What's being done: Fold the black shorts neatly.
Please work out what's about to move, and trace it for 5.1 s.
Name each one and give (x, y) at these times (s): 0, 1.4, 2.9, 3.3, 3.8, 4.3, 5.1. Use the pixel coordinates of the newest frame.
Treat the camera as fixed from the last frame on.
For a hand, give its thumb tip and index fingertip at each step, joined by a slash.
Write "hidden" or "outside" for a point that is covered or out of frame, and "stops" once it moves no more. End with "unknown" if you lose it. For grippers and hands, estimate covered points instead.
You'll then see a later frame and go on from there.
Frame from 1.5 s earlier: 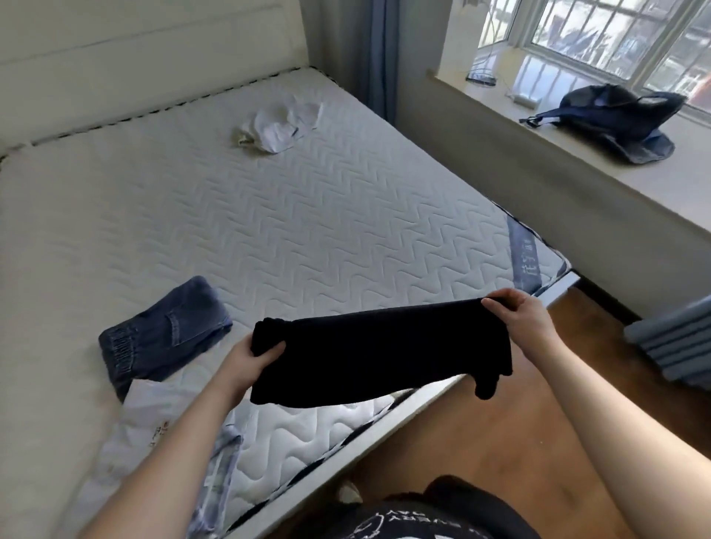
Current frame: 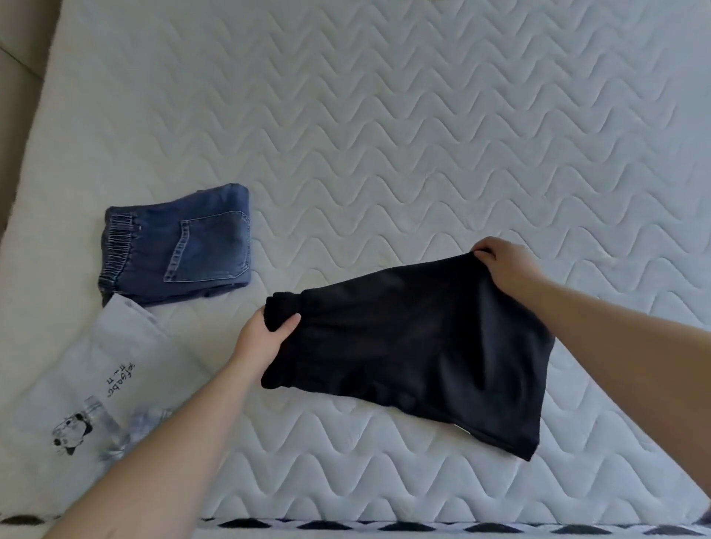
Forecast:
black shorts: (413, 342) (407, 337) (410, 352) (414, 356) (415, 357) (440, 370) (439, 360)
left hand: (298, 315)/(285, 310) (295, 344)/(289, 338) (477, 431)/(492, 401) (488, 430)/(501, 400) (502, 389)/(505, 365) (528, 310)/(526, 293) (509, 290)/(509, 288)
right hand: (478, 250)/(470, 254) (510, 428)/(494, 393) (523, 438)/(531, 447) (561, 437)/(545, 446) (545, 391)/(550, 383) (548, 360)/(555, 347) (547, 314)/(534, 310)

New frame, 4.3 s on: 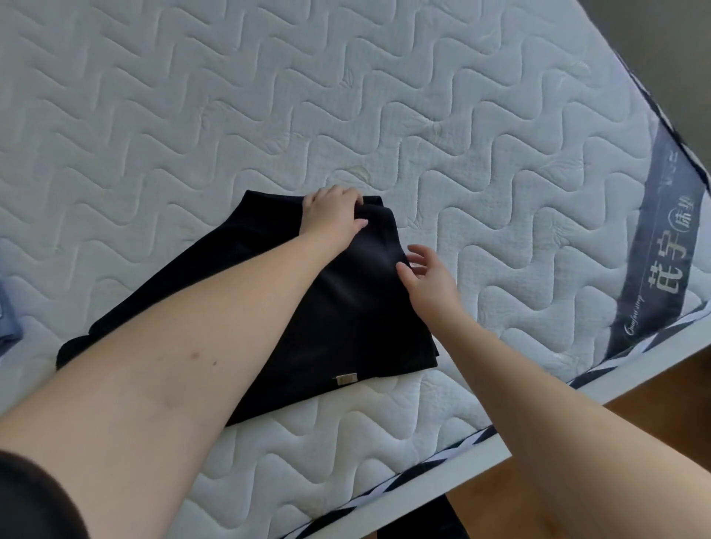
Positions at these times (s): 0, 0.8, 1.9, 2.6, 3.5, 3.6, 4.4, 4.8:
black shorts: (294, 328) (288, 318) (299, 320) (297, 319) (290, 319) (289, 319) (260, 351) (252, 340)
left hand: (366, 216)/(358, 199) (336, 203)/(337, 201) (350, 192)/(348, 185) (346, 189)/(336, 186) (284, 209)/(269, 196) (279, 203)/(271, 196) (280, 308)/(283, 297) (309, 350)/(318, 324)
right hand: (401, 261)/(407, 244) (385, 212)/(376, 214) (379, 188)/(378, 177) (389, 326)/(414, 321) (356, 207)/(362, 164) (349, 214)/(348, 166) (396, 275)/(381, 271) (406, 309)/(393, 287)

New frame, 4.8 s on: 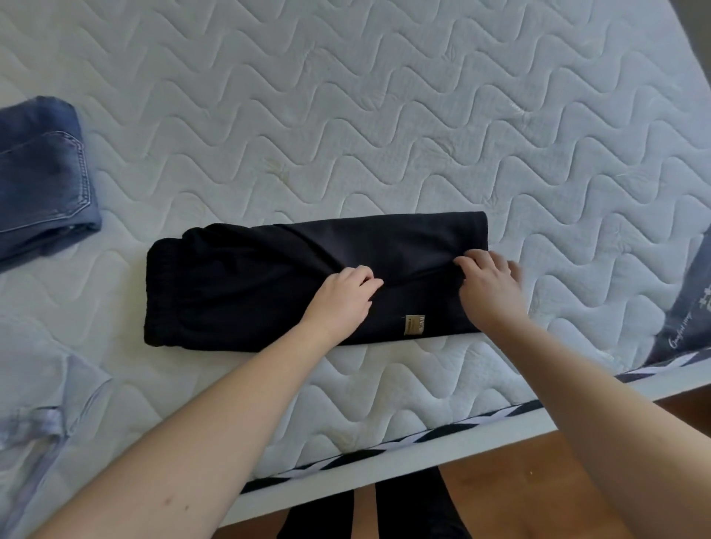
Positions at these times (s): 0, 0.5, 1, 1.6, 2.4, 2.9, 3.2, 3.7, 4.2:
black shorts: (317, 278) (320, 276) (320, 279) (317, 278) (227, 302) (228, 292) (231, 291) (232, 292) (237, 290)
left hand: (370, 297)/(382, 276) (353, 286)/(353, 281) (381, 281)/(382, 239) (387, 297)/(384, 264) (143, 248)/(200, 244) (146, 254)/(172, 267) (166, 271)/(158, 269) (177, 251)/(153, 251) (183, 263)/(181, 248)
right hand: (469, 279)/(457, 257) (467, 246)/(487, 250) (464, 247)/(484, 252) (449, 229)/(453, 216) (189, 252)/(191, 230) (193, 255)/(190, 248) (253, 223)/(265, 194) (246, 240)/(252, 236) (286, 246)/(302, 239)

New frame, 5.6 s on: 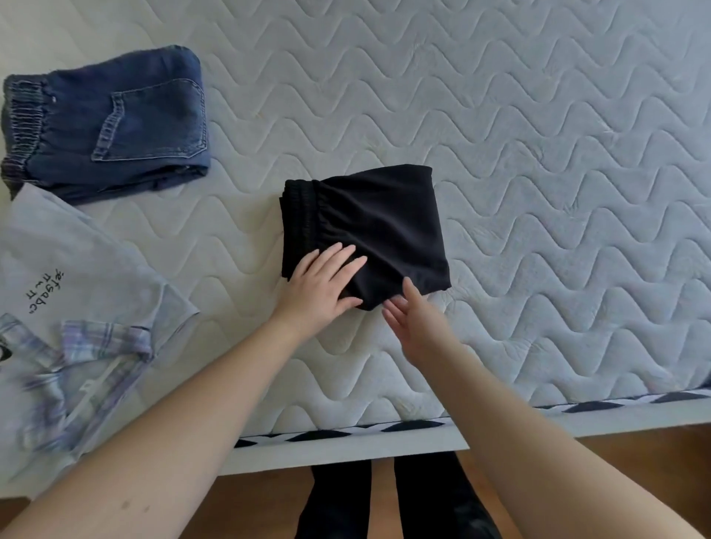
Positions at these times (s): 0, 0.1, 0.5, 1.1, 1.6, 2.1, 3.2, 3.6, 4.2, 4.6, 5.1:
black shorts: (367, 231) (367, 231) (366, 227) (366, 230) (367, 232) (366, 231) (369, 242) (353, 268) (118, 495) (141, 406) outside
left hand: (356, 296)/(359, 258) (362, 297)/(365, 254) (342, 281)/(359, 246) (359, 275)/(386, 247) (347, 284)/(371, 265) (363, 256)/(367, 239) (322, 246)/(312, 230) (278, 274)/(254, 238) outside outside outside
right hand: (400, 282)/(391, 291) (390, 274)/(384, 283) (400, 265)/(384, 269) (435, 253)/(416, 270) (434, 269)/(437, 293) (424, 255)/(440, 253) (417, 223)/(420, 214) (438, 241)/(433, 220) (481, 294)/(487, 193) (491, 213)/(525, 69) (244, 165)/(201, 72)

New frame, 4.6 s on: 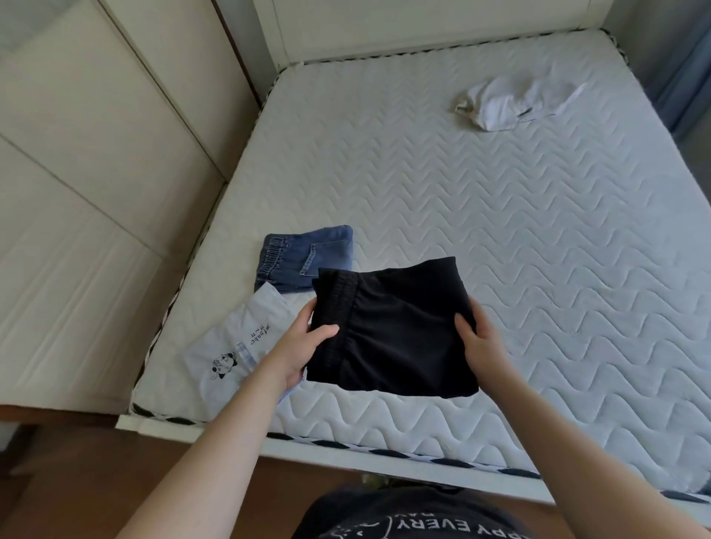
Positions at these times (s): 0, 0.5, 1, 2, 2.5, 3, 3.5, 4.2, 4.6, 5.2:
black shorts: (392, 329) (345, 309) (298, 262) (311, 254) stops
left hand: (338, 327)/(329, 296) (296, 310)/(288, 280) (264, 260)/(258, 238) (290, 255)/(277, 240) (302, 252)/(300, 238) (307, 253)/(302, 238) (305, 301)/(306, 282) (287, 336)/(288, 294) (215, 367)/(219, 320) (153, 454)/(182, 379)
right hand: (454, 313)/(452, 290) (397, 295)/(393, 276) (340, 251)/(343, 239) (341, 255)/(351, 245) (326, 249)/(335, 236) (328, 251)/(337, 237) (339, 299)/(347, 281) (330, 319)/(340, 288) (270, 344)/(289, 303) (247, 461)/(291, 394)

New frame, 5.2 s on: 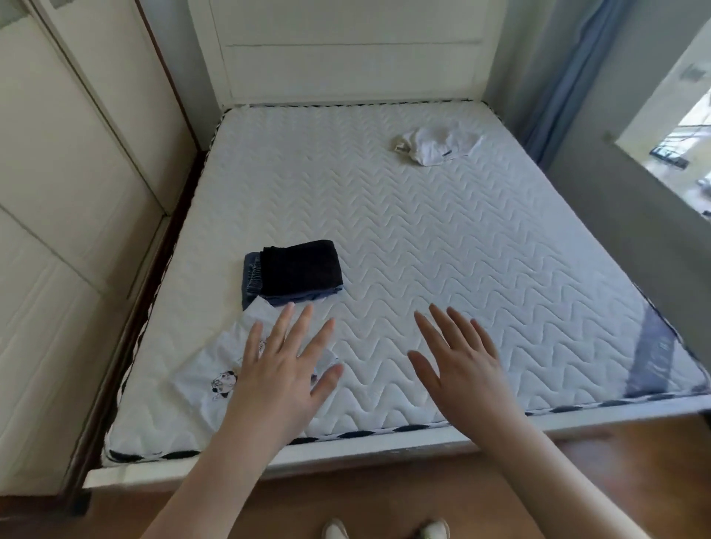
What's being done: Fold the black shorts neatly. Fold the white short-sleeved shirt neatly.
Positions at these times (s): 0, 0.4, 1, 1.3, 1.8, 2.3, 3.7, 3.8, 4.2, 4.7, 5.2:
left hand: (338, 360)/(330, 310) (585, 414)/(570, 345) outside outside outside outside outside outside outside outside/(691, 71) (663, 62)/(639, 60)
right hand: (414, 351)/(418, 310) (629, 418)/(625, 371) outside outside outside outside outside outside outside outside/(709, 69) (665, 59)/(650, 54)

